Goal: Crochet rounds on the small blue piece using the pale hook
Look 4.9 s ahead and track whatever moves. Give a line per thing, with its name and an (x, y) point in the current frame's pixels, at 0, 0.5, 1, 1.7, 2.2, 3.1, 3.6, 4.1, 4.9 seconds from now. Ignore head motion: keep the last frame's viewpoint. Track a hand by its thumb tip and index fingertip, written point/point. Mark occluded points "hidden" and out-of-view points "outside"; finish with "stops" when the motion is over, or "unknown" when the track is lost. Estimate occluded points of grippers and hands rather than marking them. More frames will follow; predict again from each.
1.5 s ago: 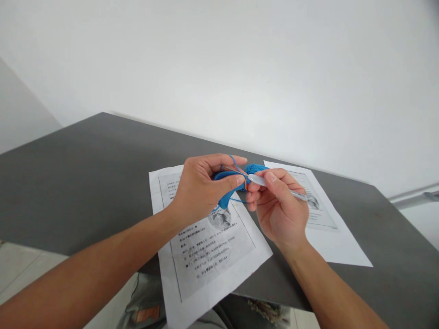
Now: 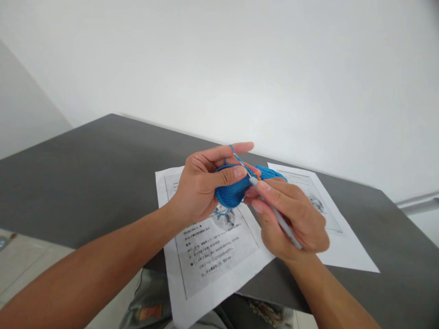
pale grey crochet hook: (270, 205) (284, 195) (288, 196) (281, 200) (285, 200) (272, 178) (276, 179) stops
small blue crocheted piece with orange stitch marker: (231, 189) (228, 185) (226, 182) (220, 181) (219, 182) (228, 183) (238, 190) (237, 191) (235, 188)
left hand: (258, 168)/(252, 148) (260, 169)/(250, 153) (256, 173)/(250, 157) (242, 177)/(244, 165) (241, 177)/(242, 168) (253, 180)/(248, 170) (264, 184)/(255, 181) (260, 184)/(255, 163) (257, 181)/(253, 160)
right hand: (247, 203)/(262, 184) (259, 191)/(267, 176) (264, 193)/(270, 176) (265, 199)/(261, 184) (260, 197)/(256, 185) (278, 170)/(269, 173) (277, 175)/(272, 173) stops

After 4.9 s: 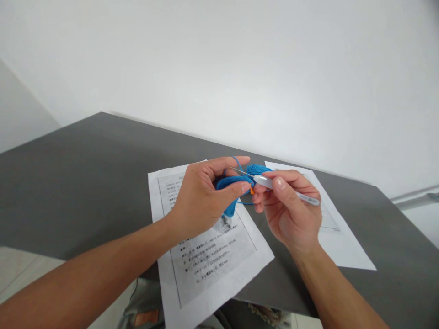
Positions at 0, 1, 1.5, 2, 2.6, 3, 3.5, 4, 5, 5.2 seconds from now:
pale grey crochet hook: (273, 185) (280, 190) (290, 195) (298, 200) (296, 208) (288, 216) (289, 197) (248, 192) (270, 219) (268, 219)
small blue crocheted piece with orange stitch marker: (231, 191) (229, 191) (228, 189) (226, 187) (225, 183) (223, 181) (221, 179) (221, 176) (231, 196) (231, 196)
left hand: (254, 184)/(249, 161) (250, 183)/(247, 154) (247, 185)/(248, 155) (244, 184)/(247, 156) (237, 178)/(247, 160) (234, 176)/(245, 161) (233, 173)/(241, 150) (237, 172)/(240, 149) (258, 176)/(248, 153) (258, 174)/(247, 152)
right hand: (274, 179)/(266, 177) (275, 185)/(270, 177) (274, 189)/(273, 183) (276, 194)/(277, 187) (265, 200)/(264, 189) (264, 207)/(257, 194) (263, 187)/(264, 180) (251, 208)/(233, 199) (249, 201)/(247, 197) (248, 200)/(244, 196)

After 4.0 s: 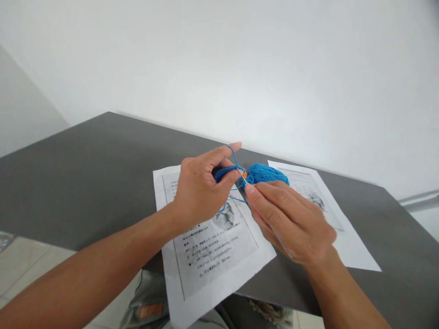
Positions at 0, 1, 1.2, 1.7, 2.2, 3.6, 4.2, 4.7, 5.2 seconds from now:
pale grey crochet hook: (250, 188) (272, 215) (270, 215) (251, 188) (247, 187) (247, 182) (246, 185) (294, 205) (249, 185)
small blue crocheted piece with orange stitch marker: (224, 174) (234, 192) (233, 192) (229, 192) (229, 189) (222, 174) (220, 169) (223, 180) (220, 177)
left hand: (240, 170)/(243, 148) (260, 172)/(251, 150) (260, 171)/(250, 150) (256, 175)/(250, 145) (256, 170)/(249, 145) (242, 164)/(242, 146) (236, 167)/(242, 158) (237, 185)/(241, 181) (235, 172)/(240, 156)
right hand: (253, 204)/(235, 195) (251, 197)/(249, 193) (250, 196)/(246, 192) (251, 203)/(247, 194) (244, 201)/(236, 198) (253, 201)/(243, 190) (252, 205)/(241, 194) (268, 201)/(264, 195) (257, 198)/(248, 195)

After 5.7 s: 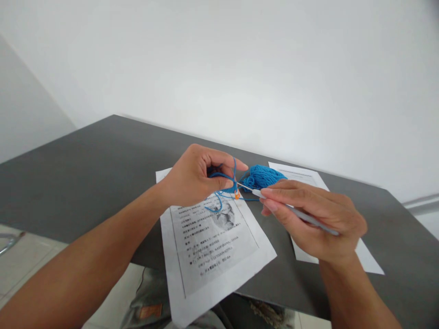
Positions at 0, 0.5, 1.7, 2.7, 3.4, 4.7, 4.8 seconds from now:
pale grey crochet hook: (288, 207) (247, 192) (254, 186) (242, 182) (263, 200) (242, 186) (242, 187)
small blue crocheted piece with orange stitch marker: (222, 182) (221, 177) (227, 182) (225, 183) (230, 183) (218, 172) (218, 173)
left hand: (233, 184)/(241, 180) (227, 178)/(231, 182) (246, 167)/(242, 148) (244, 167)/(236, 134) (249, 169)/(236, 132) (229, 172)/(243, 154) (229, 175)/(245, 158)
right hand: (264, 199)/(261, 198) (256, 207)/(250, 204) (258, 207)/(248, 198) (243, 202)/(231, 185) (249, 186)/(239, 168) (256, 212)/(238, 196) (258, 213)/(239, 198)

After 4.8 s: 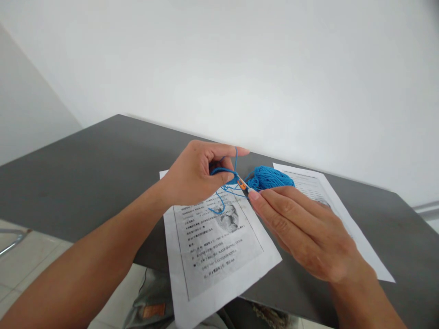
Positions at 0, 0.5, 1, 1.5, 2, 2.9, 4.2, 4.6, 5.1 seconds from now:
pale grey crochet hook: (249, 189) (295, 217) (313, 214) (275, 187) (271, 182) (268, 218) (287, 198) stops
small blue crocheted piece with orange stitch marker: (224, 175) (229, 186) (228, 188) (236, 189) (240, 184) (235, 191) (228, 180) stops
left hand: (235, 176)/(251, 159) (244, 191)/(261, 174) (249, 193)/(263, 174) (261, 185)/(263, 163) (263, 184)/(259, 160) (270, 179)/(264, 157) (261, 173)/(254, 156) (259, 175)/(253, 158) (258, 172)/(250, 157)
right hand: (265, 216)/(246, 201) (274, 212)/(262, 199) (282, 205)/(284, 192) (276, 175)/(266, 177) (279, 171)/(266, 178) (250, 205)/(252, 188) (264, 195)/(272, 179) stops

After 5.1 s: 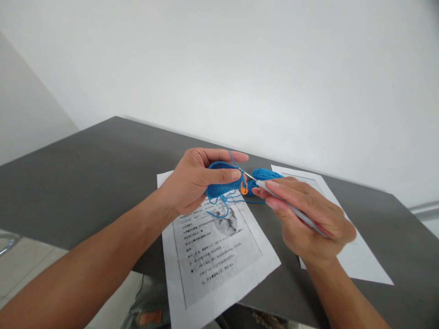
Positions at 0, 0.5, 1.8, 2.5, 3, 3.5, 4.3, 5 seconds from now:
pale grey crochet hook: (285, 201) (287, 203) (290, 213) (275, 184) (277, 186) (278, 185) (280, 189) (297, 197)
small blue crocheted piece with orange stitch marker: (223, 183) (221, 182) (219, 180) (234, 189) (238, 192) stops
left hand: (256, 176)/(248, 160) (253, 174)/(247, 163) (236, 191)/(240, 189) (258, 186)/(252, 179) (265, 193)/(255, 184) (269, 194)/(257, 189) (259, 194)/(255, 158) (260, 187)/(254, 160)
right hand: (261, 199)/(270, 185) (263, 200)/(272, 186) (268, 215)/(260, 203) (280, 176)/(271, 176) (276, 181)/(273, 178) (278, 182)/(274, 178) (278, 187)/(274, 178) (286, 193)/(282, 184)

